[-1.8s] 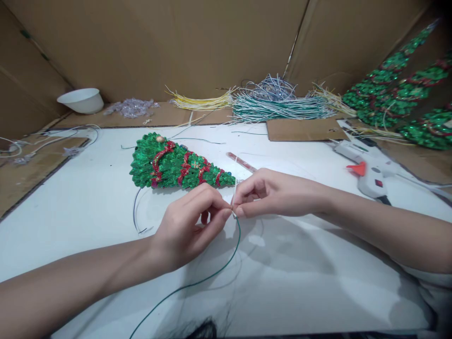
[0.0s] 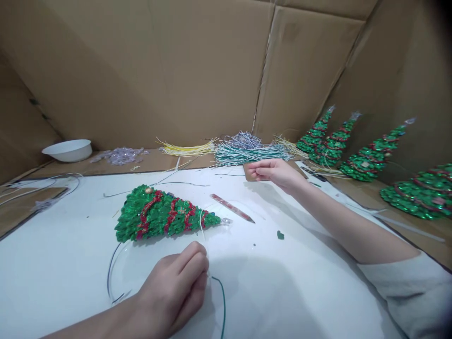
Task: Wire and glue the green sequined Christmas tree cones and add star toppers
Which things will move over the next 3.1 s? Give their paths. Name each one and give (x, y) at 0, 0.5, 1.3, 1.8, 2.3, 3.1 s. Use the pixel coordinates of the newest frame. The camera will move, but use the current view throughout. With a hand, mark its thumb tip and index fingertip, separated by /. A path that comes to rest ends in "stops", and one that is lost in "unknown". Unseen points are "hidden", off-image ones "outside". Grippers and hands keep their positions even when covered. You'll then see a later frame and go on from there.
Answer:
green wire with white end: (223, 294) (219, 295) (207, 307) (228, 299) (240, 298) (244, 292)
left hand: (197, 272)/(201, 287) (198, 269)/(210, 276) (199, 252)/(205, 256) (200, 250)/(205, 257) (200, 252)/(206, 259) (201, 254)/(205, 251)
right hand: (252, 172)/(249, 168) (250, 166)/(256, 169) (207, 303)/(204, 244) (213, 253)/(210, 249) (219, 249)/(216, 257) (215, 256)/(206, 253)

